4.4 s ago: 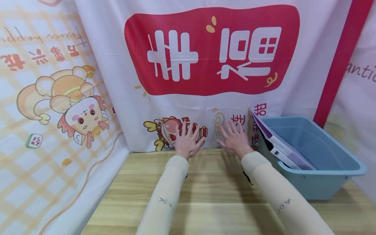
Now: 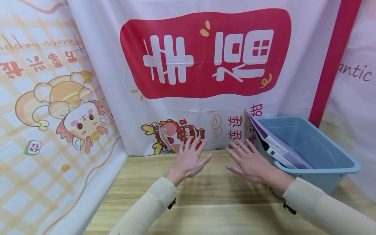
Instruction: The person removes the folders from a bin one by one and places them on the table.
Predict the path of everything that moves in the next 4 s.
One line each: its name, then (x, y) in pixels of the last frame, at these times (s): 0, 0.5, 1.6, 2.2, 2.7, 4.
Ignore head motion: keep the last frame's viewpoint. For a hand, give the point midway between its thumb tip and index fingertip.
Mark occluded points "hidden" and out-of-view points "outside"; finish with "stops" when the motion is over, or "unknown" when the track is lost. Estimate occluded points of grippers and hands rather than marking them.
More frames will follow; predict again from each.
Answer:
right hand: (223, 157) (227, 160) (232, 169) (239, 172) (250, 173) (284, 164)

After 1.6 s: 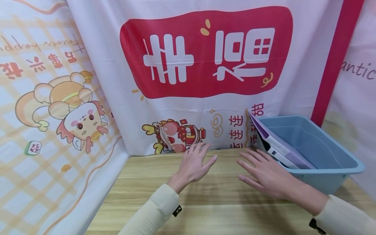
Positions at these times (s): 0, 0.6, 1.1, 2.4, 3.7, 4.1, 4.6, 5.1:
right hand: (233, 169) (239, 172) (250, 174) (285, 164) (310, 170) (313, 175) (313, 177) (311, 173)

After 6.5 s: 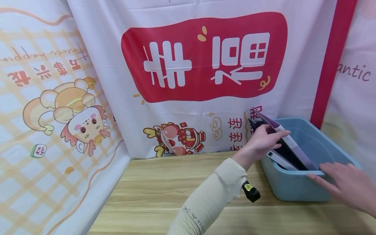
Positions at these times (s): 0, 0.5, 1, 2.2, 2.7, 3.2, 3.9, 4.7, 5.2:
light purple folder: (287, 141) (288, 138) (287, 138) (292, 140) (288, 135) (286, 133) (284, 131) (279, 129) (274, 128)
left hand: (280, 130) (284, 129) (285, 131) (285, 129) (280, 129) (275, 127) (266, 123) (256, 122) (249, 121)

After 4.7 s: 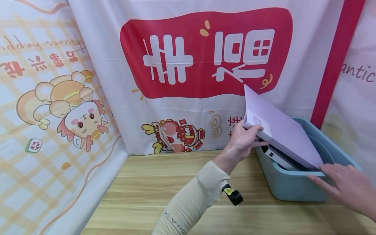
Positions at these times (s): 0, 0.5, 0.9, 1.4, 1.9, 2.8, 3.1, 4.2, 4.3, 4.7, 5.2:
light purple folder: (281, 129) (277, 128) (276, 128) (271, 127) (263, 125) (257, 129) (253, 131) (237, 135) (235, 136) (231, 137) (226, 140)
left hand: (258, 121) (251, 121) (247, 120) (241, 119) (230, 118) (218, 119) (212, 119) (190, 122) (188, 122) (183, 123) (177, 125)

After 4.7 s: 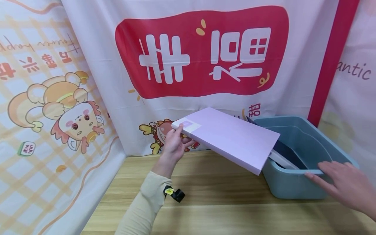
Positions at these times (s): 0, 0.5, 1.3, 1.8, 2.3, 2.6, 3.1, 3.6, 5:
light purple folder: (229, 137) (224, 139) (213, 144) (207, 150) (213, 166) (215, 172) (220, 179) (226, 184) (235, 185)
left hand: (180, 123) (174, 125) (167, 131) (163, 135) (171, 141) (175, 144) (184, 147) (190, 149) (203, 158)

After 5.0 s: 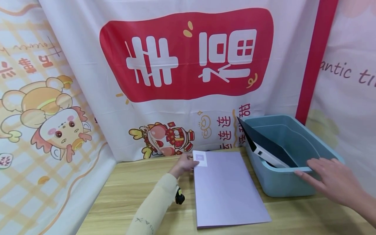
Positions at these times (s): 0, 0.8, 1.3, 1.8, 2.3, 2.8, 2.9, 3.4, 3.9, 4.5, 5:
left hand: (195, 161) (193, 166) (192, 165) (194, 163) (198, 162) (201, 158) (202, 157) (208, 157) (214, 157) (224, 157) (230, 155)

